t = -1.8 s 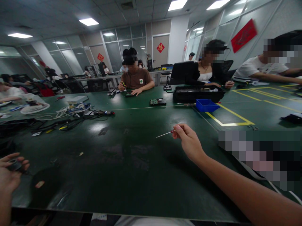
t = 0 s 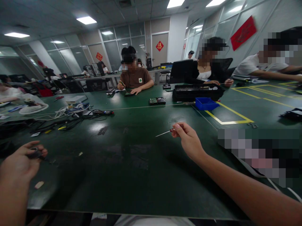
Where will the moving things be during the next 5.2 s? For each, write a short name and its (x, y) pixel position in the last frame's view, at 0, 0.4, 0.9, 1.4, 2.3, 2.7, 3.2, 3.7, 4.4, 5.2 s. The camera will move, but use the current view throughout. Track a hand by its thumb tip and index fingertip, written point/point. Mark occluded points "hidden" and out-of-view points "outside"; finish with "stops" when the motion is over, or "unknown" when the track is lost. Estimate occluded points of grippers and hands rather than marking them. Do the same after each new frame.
black-strap wristwatch: (35, 154) (99, 129) (149, 132) (152, 134) (153, 135) (154, 136) (154, 134) (155, 136) (155, 136) (155, 138)
left hand: (39, 152)/(37, 145) (99, 129)/(102, 121) (150, 135)/(154, 127) (153, 139)/(156, 131) (154, 139)/(156, 131) (156, 140)/(158, 132) (156, 139)/(157, 131) (156, 141)/(158, 133) (155, 140)/(158, 132) (155, 142)/(159, 135)
right hand: (176, 125)/(172, 128) (176, 124)/(173, 127) (171, 129)/(168, 129) (172, 128)/(169, 128) (169, 130)/(170, 132) (171, 130)/(168, 135) (172, 129)/(171, 125) (174, 128)/(169, 131) (177, 123)/(174, 127) (172, 128)/(170, 131)

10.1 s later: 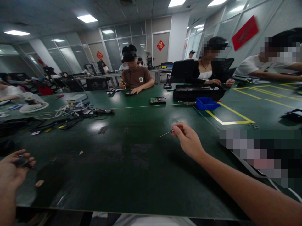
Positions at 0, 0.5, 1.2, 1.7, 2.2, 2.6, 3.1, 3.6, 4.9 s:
small red-handled screwdriver: (171, 131) (170, 132) (170, 139) (168, 133) (169, 132) (170, 134) (172, 131) stops
black-strap wristwatch: (23, 161) (80, 135) (157, 137) (153, 136) (155, 136) (156, 137) (157, 138) (156, 136) (156, 135)
left hand: (26, 158)/(23, 155) (82, 136)/(85, 127) (157, 142)/(162, 136) (154, 139)/(157, 132) (156, 141)/(159, 133) (156, 141)/(160, 133) (158, 142)/(161, 134) (158, 141)/(159, 132) (157, 139)/(160, 130)
right hand: (174, 127)/(171, 129) (173, 127)/(171, 130) (170, 131)/(169, 136) (172, 131)/(168, 130) (172, 130)/(170, 131) (174, 130)/(170, 128) (177, 123)/(175, 127) (173, 127)/(172, 129) (176, 125)/(173, 127)

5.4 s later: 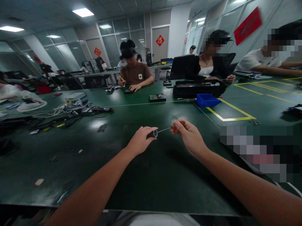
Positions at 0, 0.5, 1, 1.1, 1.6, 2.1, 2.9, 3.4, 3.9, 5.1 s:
small red-handled screwdriver: (170, 127) (170, 129) (170, 131) (169, 131) (169, 131) (168, 130) (171, 127) (171, 128) (169, 129) (178, 123)
black-strap wristwatch: (155, 133) (156, 135) (155, 134) (155, 133) (154, 133) (153, 132) (153, 134) (153, 133) (154, 134) (165, 151)
left hand: (155, 138)/(158, 129) (156, 139)/(160, 130) (156, 138)/(159, 130) (156, 138)/(158, 129) (155, 138)/(158, 128) (154, 137)/(157, 128) (151, 135)/(158, 130) (151, 135)/(157, 129) (152, 135)/(158, 130) (172, 154)/(171, 148)
right hand: (175, 122)/(172, 124) (172, 126)/(170, 127) (174, 126)/(169, 129) (174, 126)/(169, 128) (173, 126)/(168, 127) (171, 128)/(170, 126) (177, 121)/(174, 123) (176, 123)/(172, 125) (173, 125)/(171, 127) (188, 118)/(184, 120)

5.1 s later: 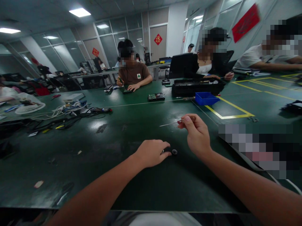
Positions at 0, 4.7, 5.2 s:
small red-handled screwdriver: (176, 122) (171, 127) (171, 127)
right hand: (186, 117)/(182, 119) (175, 121)/(172, 124) (175, 121)/(172, 125)

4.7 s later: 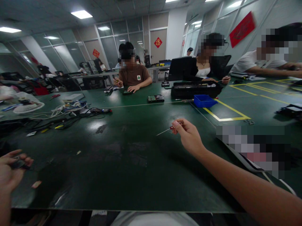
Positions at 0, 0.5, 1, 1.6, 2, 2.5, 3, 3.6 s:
small red-handled screwdriver: (170, 128) (170, 128) (170, 129) (165, 130) (165, 130) (166, 132) (165, 132) (169, 128)
black-strap wristwatch: hidden (70, 137) (148, 129) (150, 134) stops
right hand: (174, 122)/(171, 126) (174, 122)/(171, 126) (173, 123)/(171, 126) (168, 128)/(165, 127) (168, 128)/(166, 128) (168, 129)/(165, 132) (168, 129)/(167, 126) (175, 122)/(171, 125)

